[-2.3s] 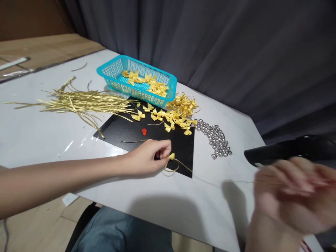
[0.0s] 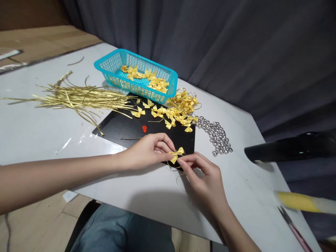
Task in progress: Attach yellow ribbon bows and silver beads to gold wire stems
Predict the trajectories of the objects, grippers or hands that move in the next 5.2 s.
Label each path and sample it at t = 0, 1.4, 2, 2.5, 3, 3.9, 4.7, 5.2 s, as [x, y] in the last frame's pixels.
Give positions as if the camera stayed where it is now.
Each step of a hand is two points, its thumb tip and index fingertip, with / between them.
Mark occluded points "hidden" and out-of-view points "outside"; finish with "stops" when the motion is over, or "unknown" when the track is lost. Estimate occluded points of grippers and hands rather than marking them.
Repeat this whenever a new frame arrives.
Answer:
left hand: [177, 158]/[173, 151] [177, 158]/[172, 152] [179, 155]/[172, 150] [180, 155]/[171, 149] [180, 157]/[171, 149] [181, 158]/[171, 150] [182, 154]/[178, 152] [181, 156]/[174, 148]

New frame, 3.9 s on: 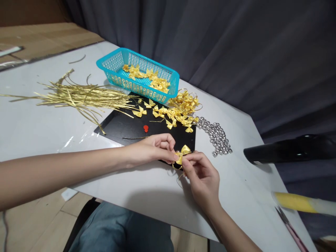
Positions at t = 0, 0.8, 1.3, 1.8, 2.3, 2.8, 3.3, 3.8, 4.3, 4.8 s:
yellow ribbon bow with gold loop: [182, 155] [183, 154] [184, 154] [184, 157] [183, 156] [183, 155] [183, 155] [183, 156] [183, 158] [179, 148]
left hand: [183, 157]/[173, 150] [184, 154]/[180, 152] [183, 156]/[175, 148] [183, 158]/[178, 149] [184, 157]/[176, 148] [182, 156]/[176, 147] [182, 156]/[176, 147] [181, 157]/[176, 148] [181, 160]/[176, 149] [178, 146]/[171, 138]

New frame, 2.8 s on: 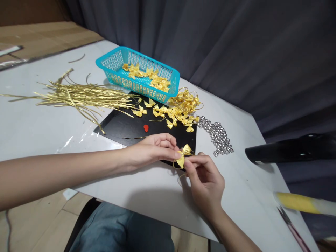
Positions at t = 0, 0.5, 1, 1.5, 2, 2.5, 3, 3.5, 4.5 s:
yellow ribbon bow with gold loop: [184, 155] [183, 156] [183, 156] [184, 158] [179, 148] [181, 155] [181, 153] [176, 137] [176, 152]
needle with thin yellow thread: [185, 161] [185, 161] [185, 161] [185, 162] [183, 156] [182, 159] [182, 159] [191, 158] [182, 160]
left hand: [183, 156]/[176, 147] [183, 156]/[176, 147] [182, 157]/[176, 148] [181, 160]/[177, 149] [179, 146]/[172, 138] [181, 156]/[173, 147] [182, 154]/[173, 146] [176, 137]/[166, 131] [176, 154]/[170, 148]
right hand: [187, 160]/[185, 164] [186, 160]/[184, 164] [185, 161]/[184, 164] [184, 161]/[183, 165] [185, 158]/[183, 157] [182, 157]/[183, 162] [181, 156]/[181, 160] [193, 160]/[195, 163] [184, 160]/[183, 152]

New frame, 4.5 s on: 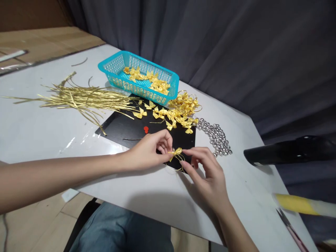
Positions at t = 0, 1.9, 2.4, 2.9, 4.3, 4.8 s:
yellow ribbon bow with gold loop: [176, 153] [175, 158] [174, 159] [176, 159] [177, 166] [176, 160]
needle with thin yellow thread: [181, 161] hidden hidden [245, 195] [185, 168] [198, 163]
left hand: [175, 155]/[170, 149] [169, 162]/[170, 154] [171, 162]/[169, 153] [174, 162]/[170, 154] [178, 170]/[172, 158] [173, 162]/[171, 157]

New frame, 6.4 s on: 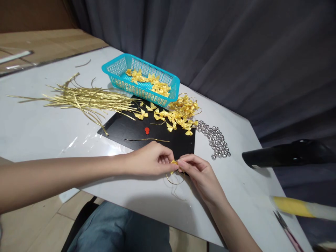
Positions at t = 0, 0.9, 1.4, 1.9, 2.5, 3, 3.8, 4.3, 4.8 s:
yellow ribbon bow with gold loop: [174, 165] [176, 157] [181, 171] [179, 160] [183, 169] [183, 161] [179, 152] [180, 154] [177, 152]
needle with thin yellow thread: [177, 165] [187, 160] [187, 161] [185, 176] [194, 167] [182, 173] [176, 163] [176, 165] [168, 182]
left hand: [179, 169]/[174, 171] [177, 160]/[171, 164] [178, 176]/[173, 180] [178, 164]/[172, 169] [182, 174]/[177, 176] [183, 163]/[177, 167] [182, 154]/[175, 160] [185, 156]/[177, 162] [181, 154]/[173, 159]
right hand: [179, 162]/[179, 165] [195, 159]/[190, 166] [191, 157]/[187, 163] [187, 176]/[186, 183] [198, 168]/[197, 169] [188, 178]/[184, 180] [179, 162]/[180, 160] [181, 167]/[172, 167] [167, 201]/[165, 197]

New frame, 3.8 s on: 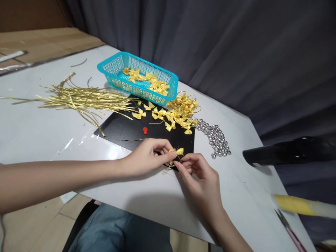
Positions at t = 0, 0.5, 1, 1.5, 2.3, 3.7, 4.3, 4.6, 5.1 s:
yellow ribbon bow with gold loop: [177, 152] [178, 154] [176, 153] [175, 164] [179, 165] [177, 160] [177, 163] [177, 163] [175, 159]
needle with thin yellow thread: [174, 163] [174, 166] [166, 183] [178, 166] [186, 160] [187, 155] [222, 152] [249, 154] [261, 162]
left hand: [180, 154]/[174, 160] [183, 156]/[175, 162] [179, 154]/[171, 159] [179, 168]/[174, 171] [179, 167]/[174, 172] [177, 162]/[173, 167] [175, 165]/[172, 168] [175, 165]/[171, 169] [171, 161]/[170, 164]
right hand: [178, 162]/[179, 160] [180, 167]/[171, 168] [165, 204]/[163, 199] [180, 163]/[180, 166] [187, 157]/[188, 162] [194, 151]/[193, 154] [255, 145]/[262, 150] [285, 150]/[296, 159] [316, 165]/outside

